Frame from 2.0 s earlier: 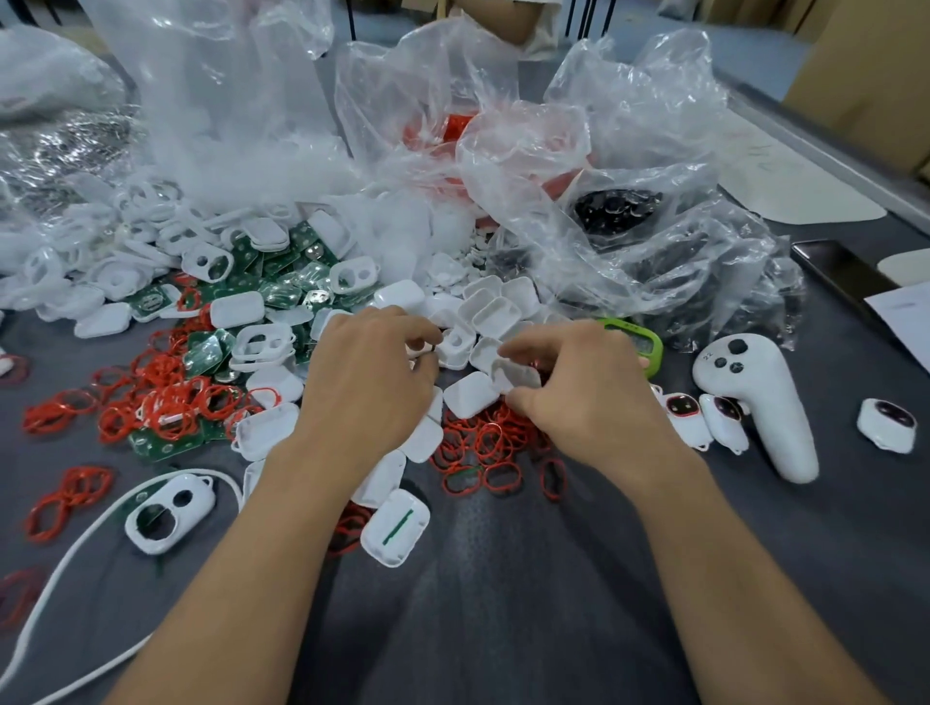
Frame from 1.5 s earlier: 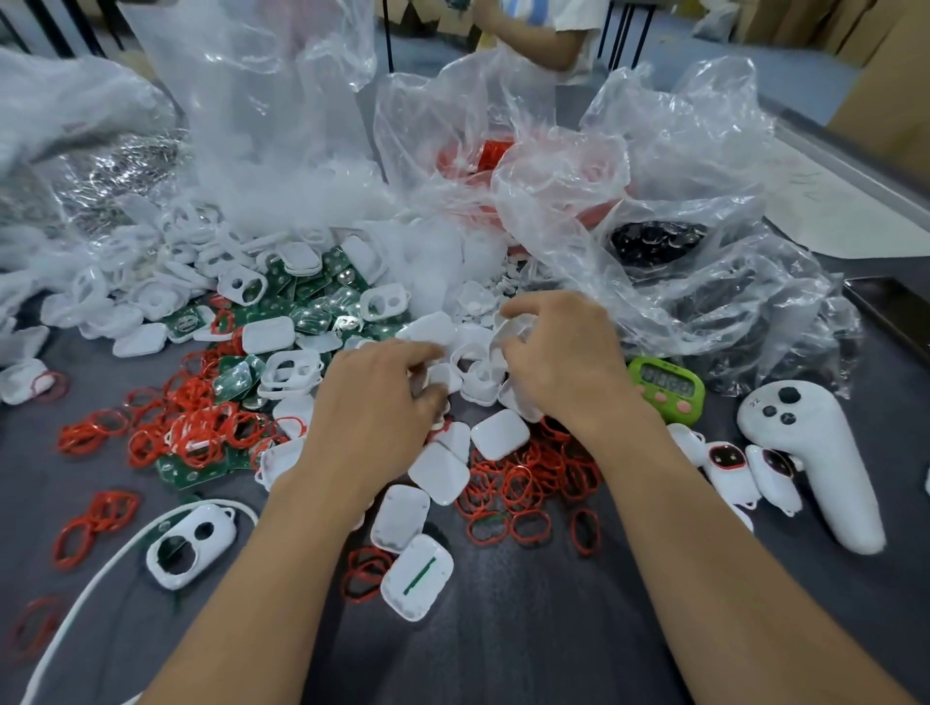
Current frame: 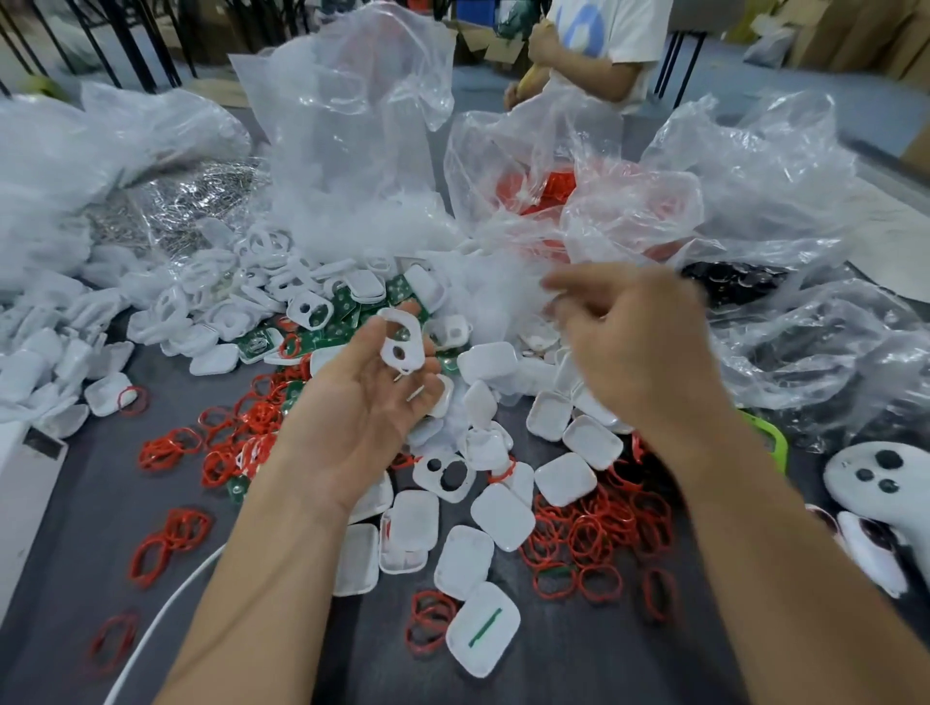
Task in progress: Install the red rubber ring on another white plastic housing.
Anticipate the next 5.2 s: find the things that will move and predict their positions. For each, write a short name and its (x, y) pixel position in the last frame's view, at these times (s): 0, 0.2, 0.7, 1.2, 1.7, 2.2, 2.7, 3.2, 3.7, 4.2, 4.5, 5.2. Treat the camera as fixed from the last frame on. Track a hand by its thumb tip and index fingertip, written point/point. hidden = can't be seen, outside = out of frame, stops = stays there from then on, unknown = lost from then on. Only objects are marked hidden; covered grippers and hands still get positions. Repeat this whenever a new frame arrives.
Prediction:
white plastic housing with two holes: (401, 340) (453, 360) (491, 382) (504, 388) (526, 408) (532, 413) (534, 422) (522, 413) (534, 417) (526, 423) (521, 421) (517, 406)
red rubber ring: hidden hidden hidden (555, 380) (535, 393) (532, 398) (527, 396) (522, 395) (531, 399) (525, 402) (521, 405) (540, 382)
left hand: (392, 318)/(431, 314) (438, 334)/(477, 337) (483, 356)/(514, 361) (485, 368)/(528, 363) (511, 386)/(542, 376) (511, 399)/(545, 388) (526, 418)/(546, 393) (507, 411)/(530, 382) (513, 414)/(540, 386) (520, 421)/(544, 390) (518, 425)/(541, 396) (509, 404)/(525, 374)
right hand: (562, 301)/(536, 276) (654, 277)/(624, 284) (559, 490)/(563, 500) (561, 384)/(551, 381) (538, 384)/(546, 376) (547, 382)/(550, 373) (543, 394)/(545, 388) (523, 397)/(533, 387) (525, 385)/(543, 391) (519, 389)/(536, 405) (531, 412)/(530, 399) (549, 371)/(548, 373)

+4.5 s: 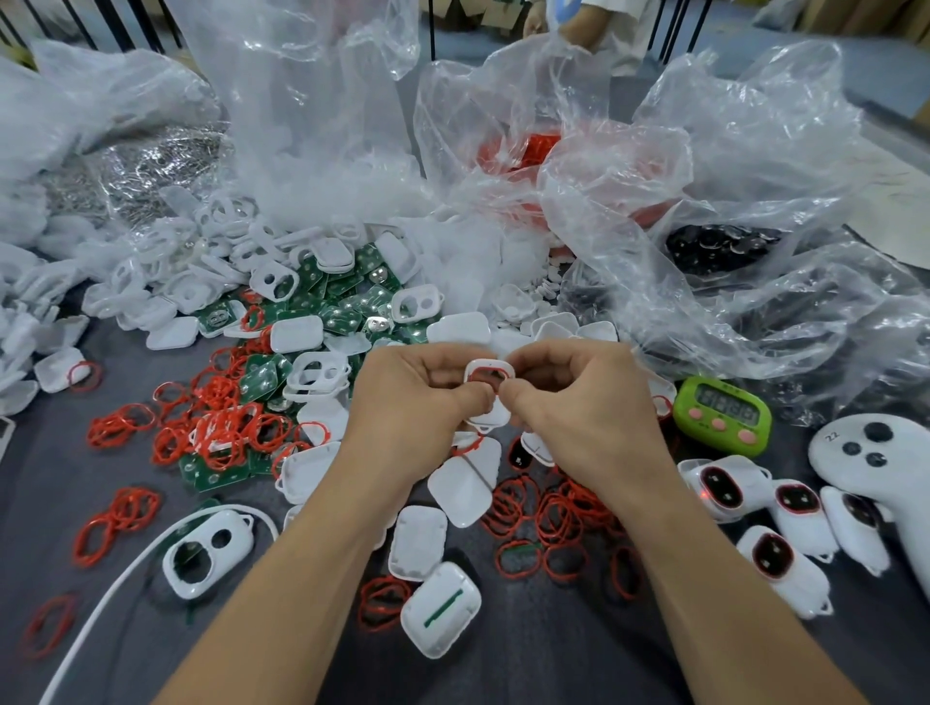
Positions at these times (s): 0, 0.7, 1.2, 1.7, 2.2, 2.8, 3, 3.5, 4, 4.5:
white plastic housing with two holes: (488, 394) (485, 378) (489, 382) (510, 377) (503, 384) (509, 387) stops
red rubber ring: (488, 376) (507, 352) (490, 369) (527, 359) (511, 372) (515, 371) (510, 371) (506, 372) (507, 374) (514, 371)
left hand: (486, 399)/(508, 367) (476, 377)/(492, 344) (482, 352)/(503, 337) (495, 373)/(507, 347) (495, 370)/(511, 347) (507, 373)/(515, 353) (513, 382)/(514, 356) (501, 389)/(509, 359) (497, 384)/(506, 360) (524, 385)/(515, 350)
right hand: (499, 384)/(498, 371) (517, 340)/(514, 342) (494, 353)/(489, 347) (530, 344)/(535, 340) (521, 355)/(518, 362) (517, 354)/(521, 365) (519, 361)/(519, 368) (519, 355)/(517, 368) (518, 359)/(515, 370) (532, 356)/(513, 344)

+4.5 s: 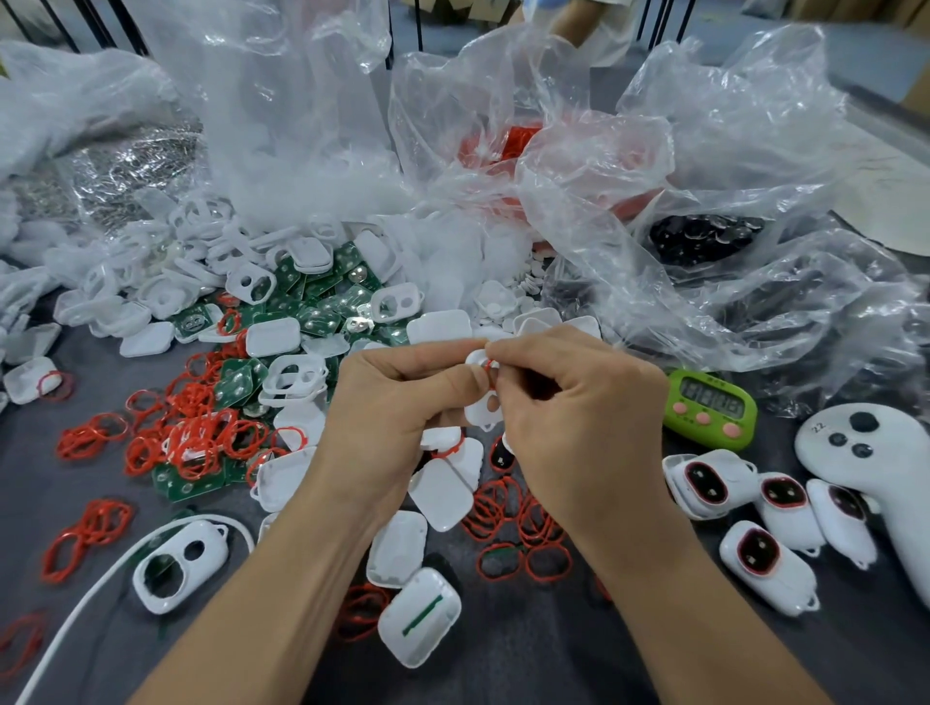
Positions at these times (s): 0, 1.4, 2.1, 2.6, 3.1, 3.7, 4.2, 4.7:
white plastic housing with two holes: (482, 391) (476, 385) (471, 387) (464, 388) (478, 395) (477, 405) (477, 382) (485, 376)
red rubber ring: (490, 371) (485, 372) (481, 371) (465, 362) (478, 372) (480, 373) (479, 370) (488, 367)
left hand: (499, 384)/(492, 348) (482, 385)/(478, 346) (478, 383)/(479, 351) (454, 362)/(470, 364) (466, 371)/(475, 358) (471, 379)/(475, 362) (477, 362)/(478, 330) (481, 374)/(494, 332)
right hand: (508, 354)/(488, 343) (497, 364)/(490, 362) (492, 362)/(484, 356) (470, 365)/(471, 353) (484, 372)/(482, 356) (477, 389)/(481, 363) (498, 364)/(485, 346) (496, 376)/(495, 341)

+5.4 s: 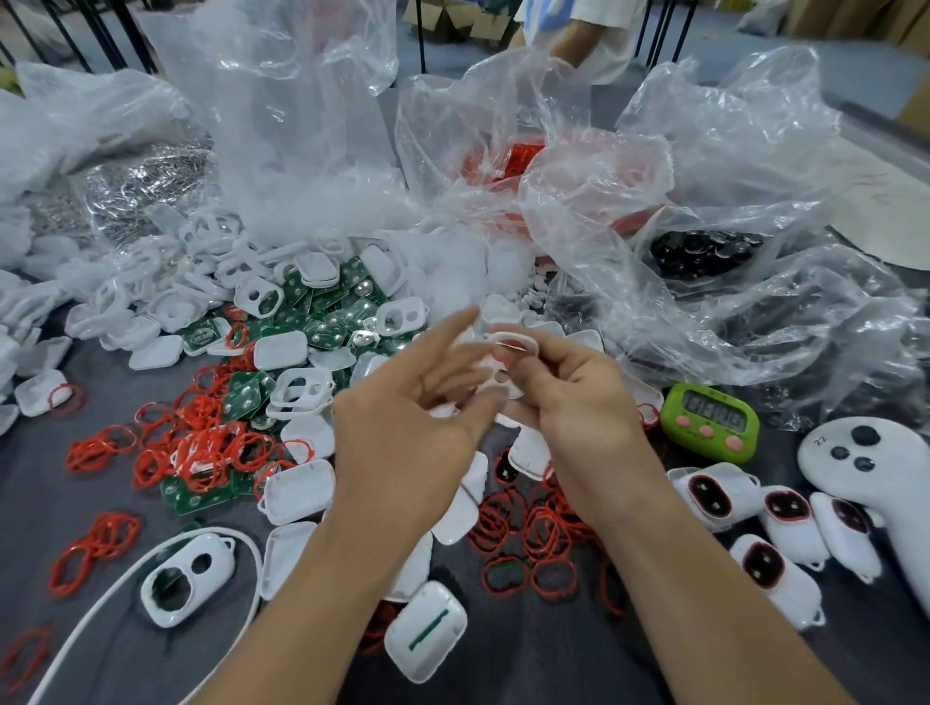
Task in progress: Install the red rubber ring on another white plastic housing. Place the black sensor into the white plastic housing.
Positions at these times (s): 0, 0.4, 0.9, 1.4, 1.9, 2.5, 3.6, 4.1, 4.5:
white plastic housing with two holes: (506, 363) (495, 382) (363, 340) (288, 340) (362, 358) (442, 372) stops
red rubber ring: (510, 346) (495, 366) (365, 332) hidden hidden (442, 361) (440, 367) (449, 372) (447, 373)
left hand: (498, 393)/(484, 306) (482, 367)/(500, 344) (367, 323)/(399, 339) (300, 317)/(306, 314) (382, 337)/(387, 344) (480, 383)/(483, 361) (477, 388)/(483, 366) (493, 407)/(498, 372) (490, 394)/(492, 374)
right hand: (501, 358)/(484, 338) (492, 361)/(483, 361) (486, 395)/(461, 385) (388, 329)/(362, 326) (481, 324)/(411, 302) (645, 290)/(635, 298) (688, 241)/(658, 236) (498, 373)/(501, 352) (502, 395)/(489, 356)

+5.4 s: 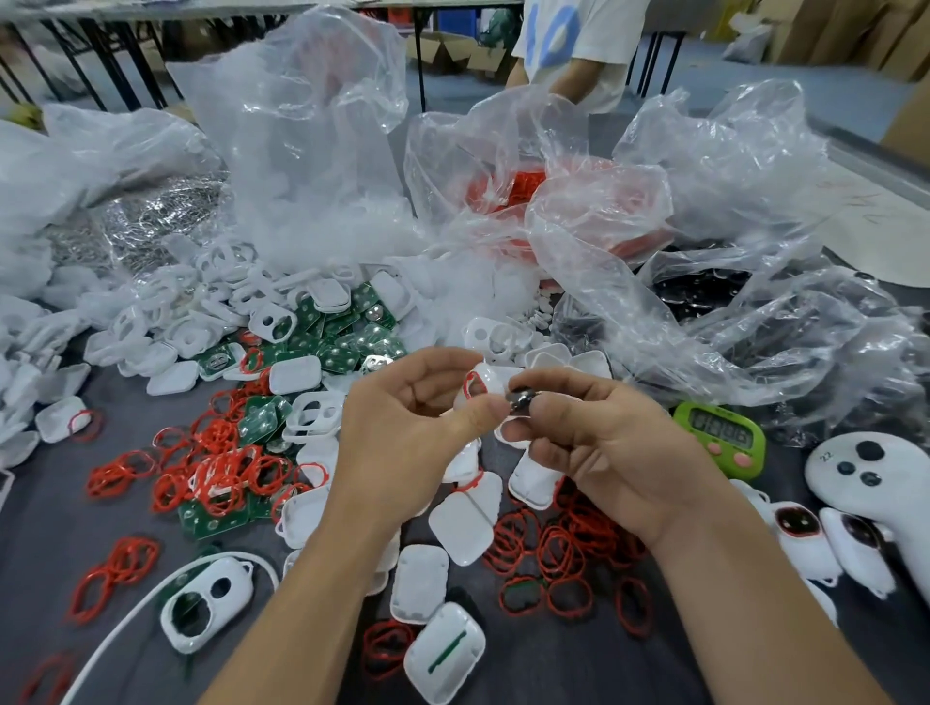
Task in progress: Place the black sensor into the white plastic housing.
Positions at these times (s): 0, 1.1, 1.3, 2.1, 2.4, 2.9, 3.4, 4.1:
white plastic housing with two holes: (484, 390) (497, 405) (499, 405) (492, 409) (498, 410) (493, 410) (494, 406) (486, 413)
black oval sensor: (520, 403) (496, 394) (494, 395) (494, 399) (494, 402) (495, 399) (495, 396) (484, 401)
left hand: (509, 405)/(485, 359) (484, 417)/(518, 367) (486, 424)/(515, 374) (492, 403)/(496, 370) (500, 414)/(507, 364) (489, 411)/(499, 381) (491, 415)/(499, 379) (477, 409)/(483, 369)
right hand: (530, 411)/(512, 389) (491, 395)/(513, 403) (489, 395)/(534, 407) (500, 398)/(498, 390) (500, 397)/(502, 390) (497, 413)/(494, 373) (499, 407)/(497, 382) (492, 402)/(488, 394)

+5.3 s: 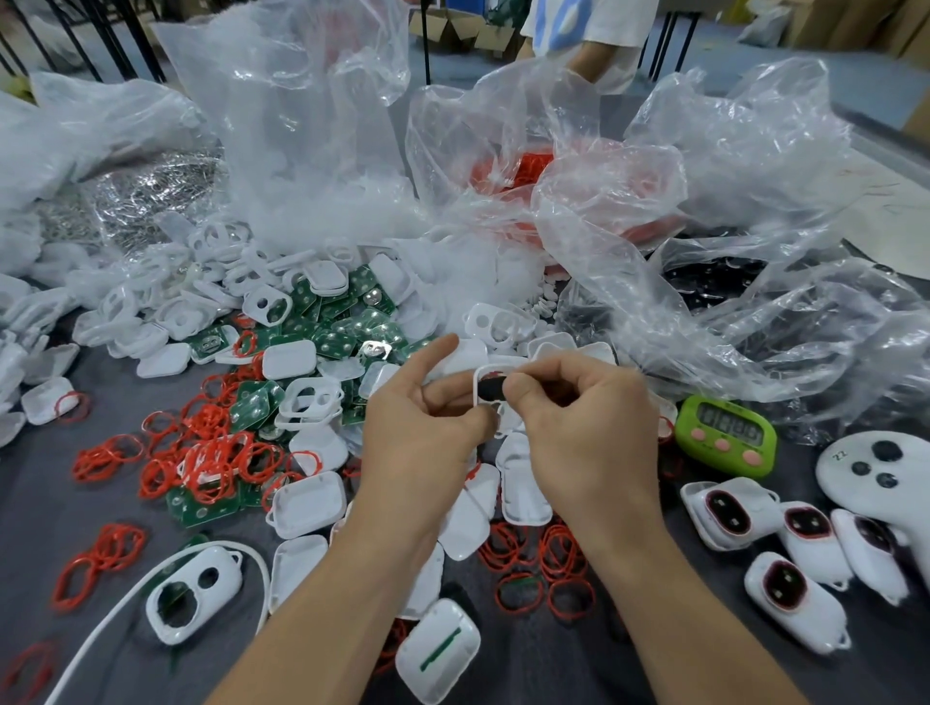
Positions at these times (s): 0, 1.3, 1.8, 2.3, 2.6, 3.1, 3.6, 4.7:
white plastic housing with two holes: (497, 394) (510, 402) (505, 417) (500, 415) (494, 411) (385, 369) (348, 365) (403, 379)
black oval sensor: (493, 388) (509, 386) (504, 404) (494, 399) (491, 395) (390, 357) hidden hidden
left hand: (494, 414)/(461, 333) (501, 398)/(511, 373) (500, 408)/(518, 392) (499, 398)/(517, 385) (489, 394)/(508, 377) (381, 359)/(408, 355) (352, 346)/(361, 338) (413, 369)/(424, 357)
right hand: (508, 373)/(506, 386) (509, 388)/(510, 369) (504, 404)/(510, 402) (505, 390)/(504, 392) (504, 391)/(501, 386) (543, 370)/(524, 358) (508, 288)/(477, 284) (533, 329)/(543, 337)

